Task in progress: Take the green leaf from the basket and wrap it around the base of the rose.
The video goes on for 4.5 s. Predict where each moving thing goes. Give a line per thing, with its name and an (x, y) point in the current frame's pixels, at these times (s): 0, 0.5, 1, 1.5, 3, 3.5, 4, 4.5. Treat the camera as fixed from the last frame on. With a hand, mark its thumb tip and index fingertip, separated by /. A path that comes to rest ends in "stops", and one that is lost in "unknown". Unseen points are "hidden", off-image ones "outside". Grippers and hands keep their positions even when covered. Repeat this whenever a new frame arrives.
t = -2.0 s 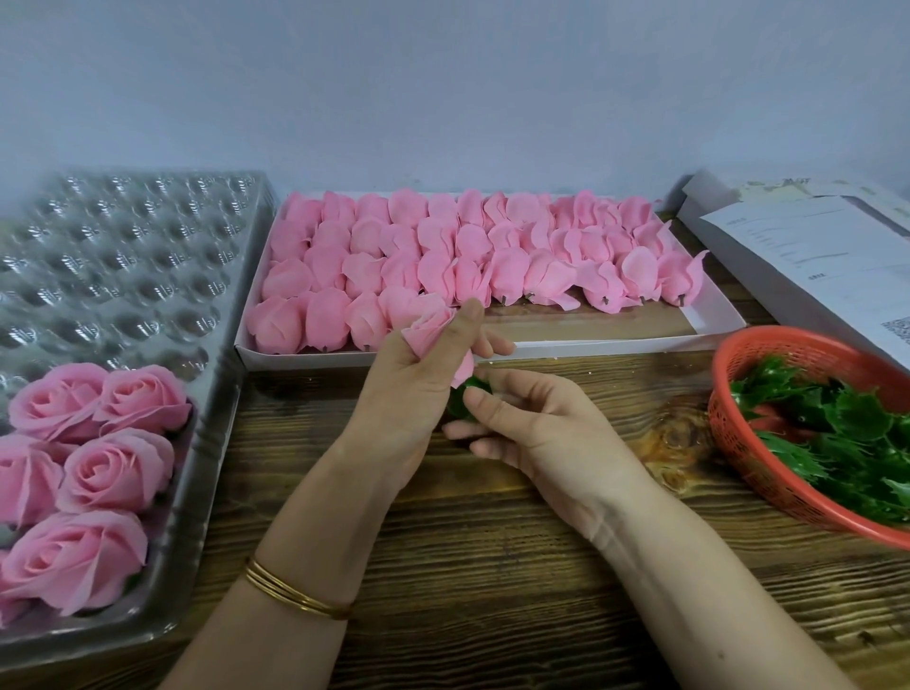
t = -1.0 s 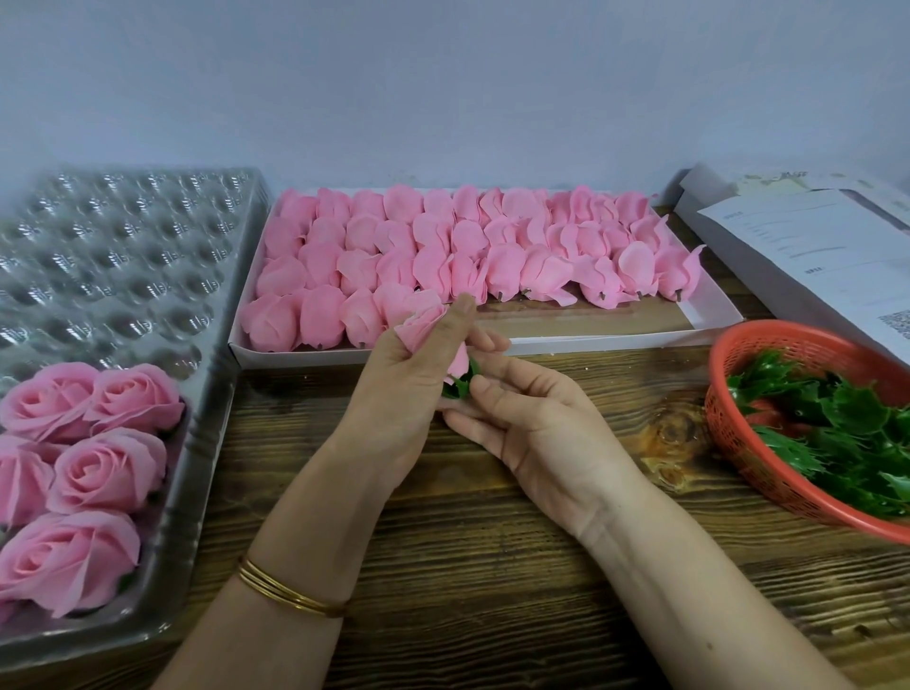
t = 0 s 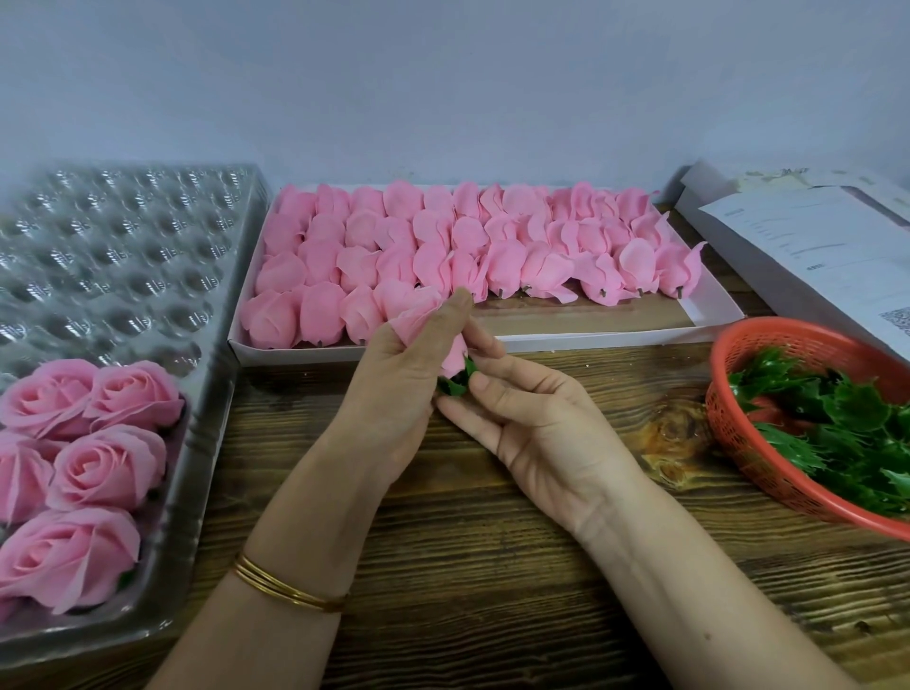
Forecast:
left hand: (468, 298)/(488, 339) (459, 293)/(480, 339) (465, 299)/(483, 345) (478, 307)/(491, 360) (466, 299)/(491, 342) (464, 296)/(488, 343) (466, 303)/(481, 348) (468, 298)/(480, 342)

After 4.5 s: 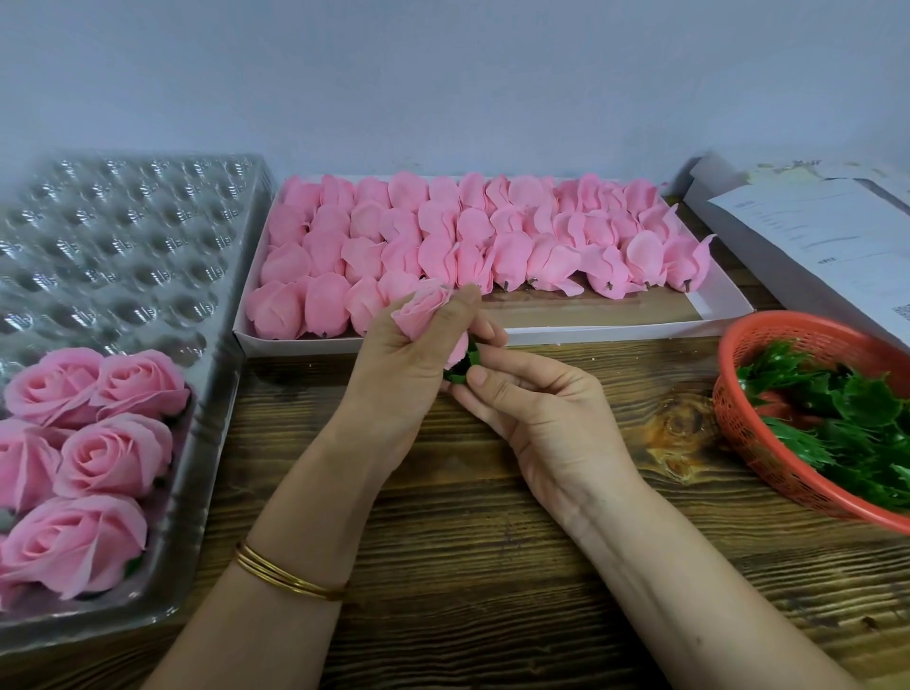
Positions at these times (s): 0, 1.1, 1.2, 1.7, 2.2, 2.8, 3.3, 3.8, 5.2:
pink artificial rose head: (431, 319) (435, 322) (436, 323) (444, 330) (444, 330) (460, 342) (472, 329) (465, 335) (469, 344)
left hand: (474, 289)/(486, 334) (472, 288)/(500, 328) (474, 290)/(506, 328) (485, 296)/(518, 287) (477, 293)/(516, 290) (491, 311)/(530, 303) (516, 358)/(511, 334) (528, 367)/(531, 332) (530, 348)/(522, 366)
right hand: (470, 385)/(462, 358) (474, 371)/(452, 345) (474, 373)/(453, 343) (472, 381)/(458, 342) (472, 380)/(451, 344) (471, 395)/(457, 349) (474, 385)/(464, 347) (464, 396)/(463, 343) (524, 350)/(520, 318)

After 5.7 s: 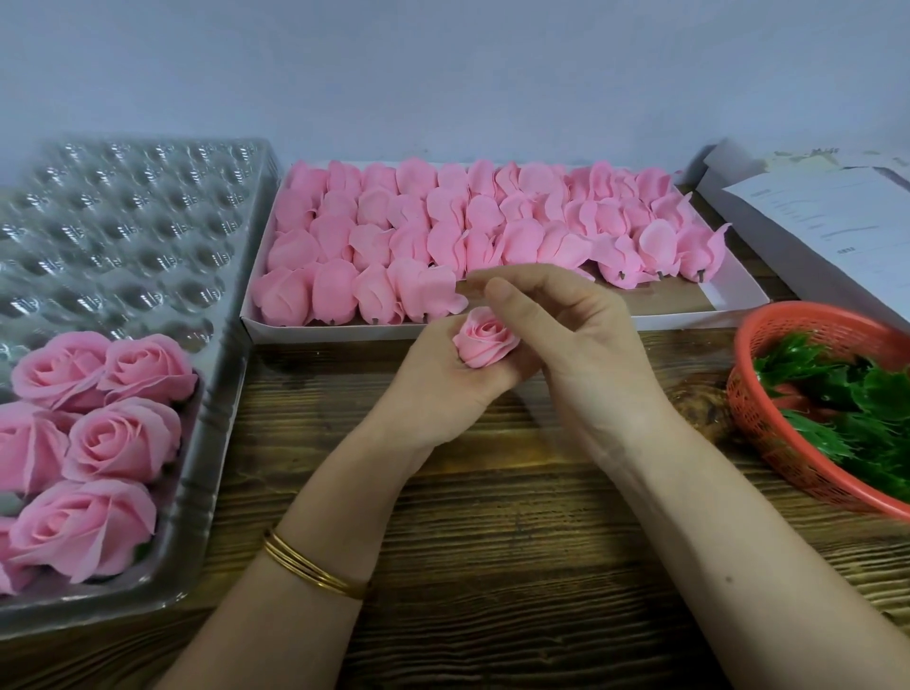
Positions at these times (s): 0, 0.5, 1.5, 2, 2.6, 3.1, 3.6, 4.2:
pink artificial rose head: (485, 337) (479, 341) (491, 340) (490, 338) (508, 360) (506, 354) (495, 343) (492, 337)
left hand: (546, 348)/(549, 334) (515, 345)/(518, 343) (522, 353)/(543, 358) (554, 368)/(527, 379) (568, 404)/(537, 398) (570, 401)/(540, 390) (561, 385)/(524, 393) (556, 364)/(556, 374)
right hand: (488, 292)/(478, 282) (459, 314)/(445, 299) (438, 353)/(443, 309) (520, 327)/(479, 287) (495, 354)/(480, 331) (481, 381)/(458, 331) (480, 368)/(445, 323) (528, 312)/(508, 332)

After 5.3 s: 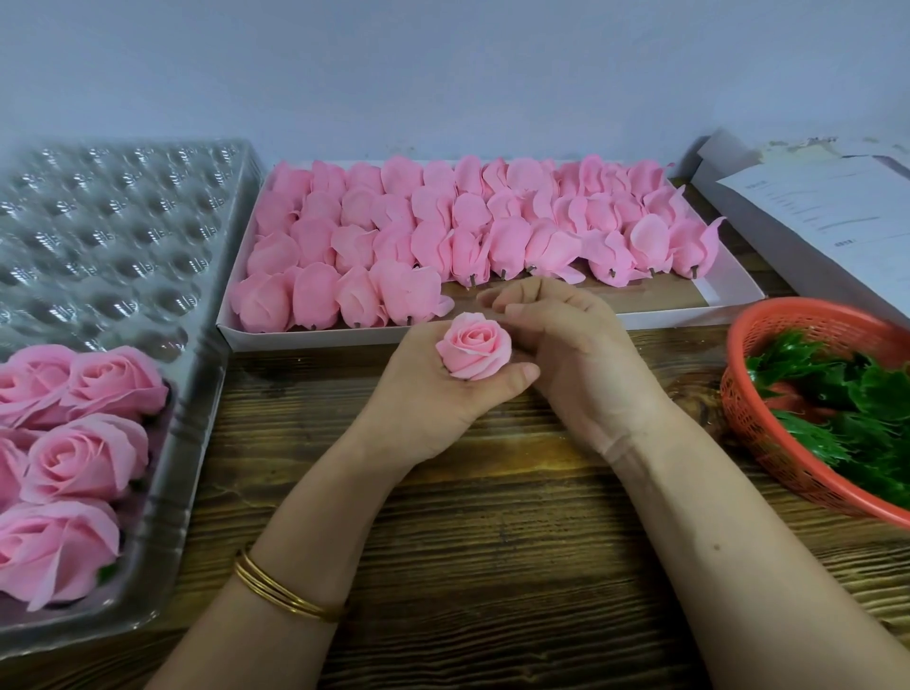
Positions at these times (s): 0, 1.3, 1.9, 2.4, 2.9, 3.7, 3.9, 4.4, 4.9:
pink artificial rose head: (473, 346) (480, 356) (489, 368) (494, 365) (486, 354) (481, 351) (474, 344) (481, 351) (468, 352)
left hand: (534, 374)/(526, 368) (525, 383)/(522, 370) (534, 401)/(538, 374) (545, 407)/(547, 364) (553, 392)/(520, 398) (548, 393)/(528, 361) (539, 381)/(516, 382) (539, 379)/(540, 346) (519, 365)/(524, 356)
right hand: (502, 319)/(497, 314) (463, 359)/(473, 339) (481, 365)/(478, 356) (464, 378)/(460, 358) (494, 324)/(462, 297) (449, 377)/(426, 332) (452, 367)/(422, 325) (496, 291)/(454, 287) (456, 315)/(475, 322)

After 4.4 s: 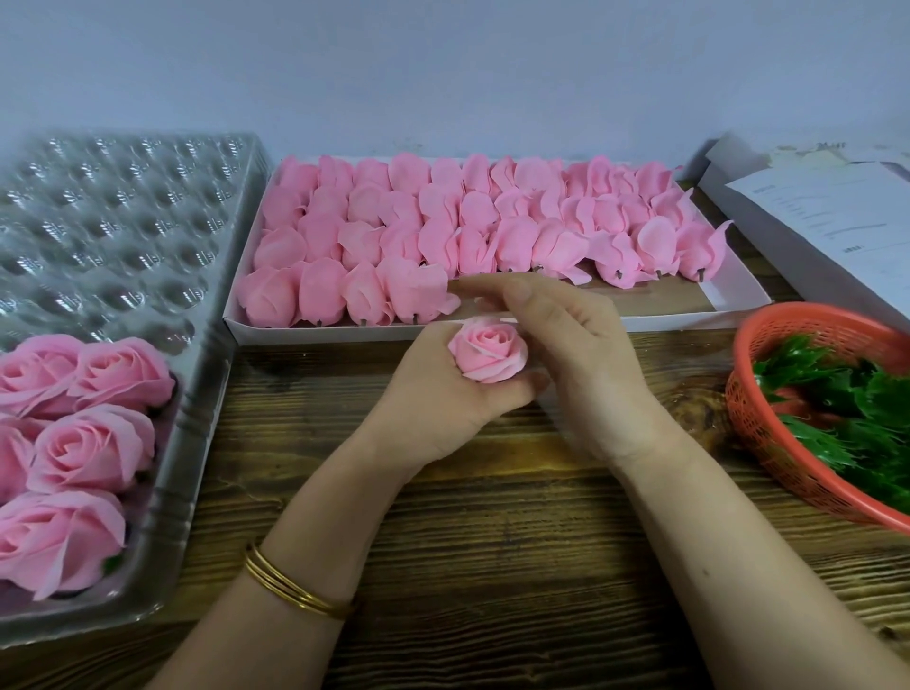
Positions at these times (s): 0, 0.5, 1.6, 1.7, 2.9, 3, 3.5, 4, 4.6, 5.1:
pink artificial rose head: (488, 350) (475, 350) (485, 342) (484, 342) (491, 352) (494, 355) (508, 364) (509, 362) (500, 354) (479, 339)
left hand: (546, 379)/(548, 346) (526, 365)/(532, 355) (517, 357)/(525, 355) (515, 358)/(523, 353) (546, 380)/(541, 367) (553, 381)/(551, 359) (556, 410)/(554, 369) (562, 415)/(562, 363) (567, 413)/(546, 380) (540, 364)/(544, 350)
right hand: (506, 289)/(462, 284) (465, 313)/(485, 320) (429, 358)/(454, 325) (427, 363)/(453, 327) (487, 363)/(485, 337) (490, 355)/(487, 338) (475, 382)/(477, 362) (485, 384)/(470, 356) (476, 398)/(446, 333) (481, 304)/(494, 298)

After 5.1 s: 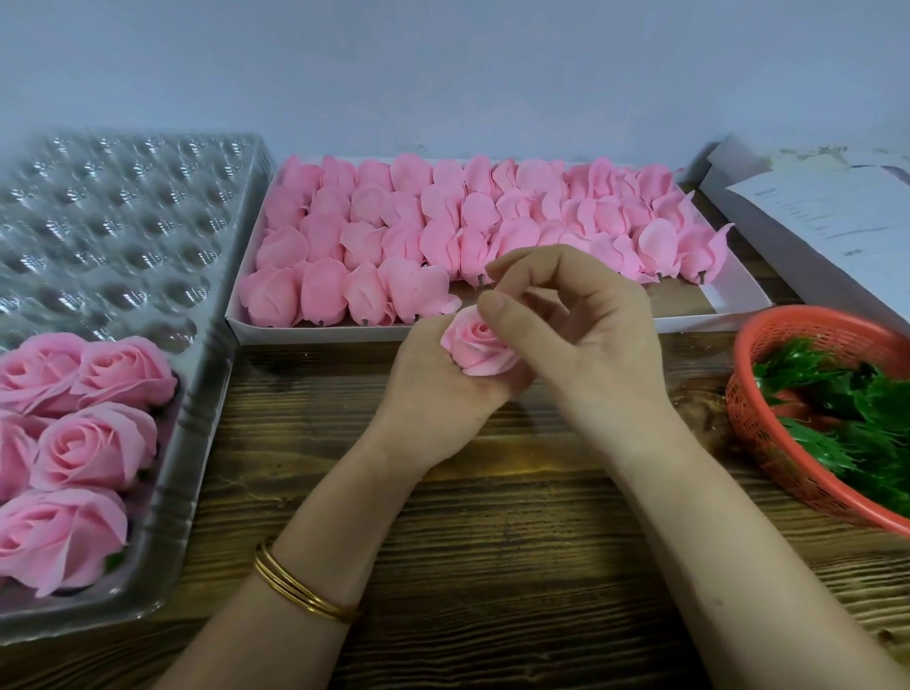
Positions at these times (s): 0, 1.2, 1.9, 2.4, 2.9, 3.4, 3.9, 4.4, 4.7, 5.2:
pink artificial rose head: (481, 340) (488, 343) (483, 340) (485, 338) (493, 342) (476, 331) (470, 331) (498, 352) (495, 347) (489, 342)
left hand: (541, 366)/(545, 351) (528, 355)/(526, 351) (536, 354)/(526, 328) (540, 362)/(538, 337) (539, 359)/(539, 354) (546, 355)/(536, 333) (547, 357)/(540, 328) (565, 386)/(556, 363) (563, 386)/(544, 363) (564, 382)/(561, 356)
right hand: (483, 305)/(495, 299) (440, 370)/(463, 323) (461, 324)/(461, 317) (455, 354)/(465, 310) (440, 361)/(464, 320) (494, 321)/(477, 302) (497, 345)/(475, 298) (508, 356)/(493, 316) (494, 370)/(480, 305) (491, 393)/(456, 313)

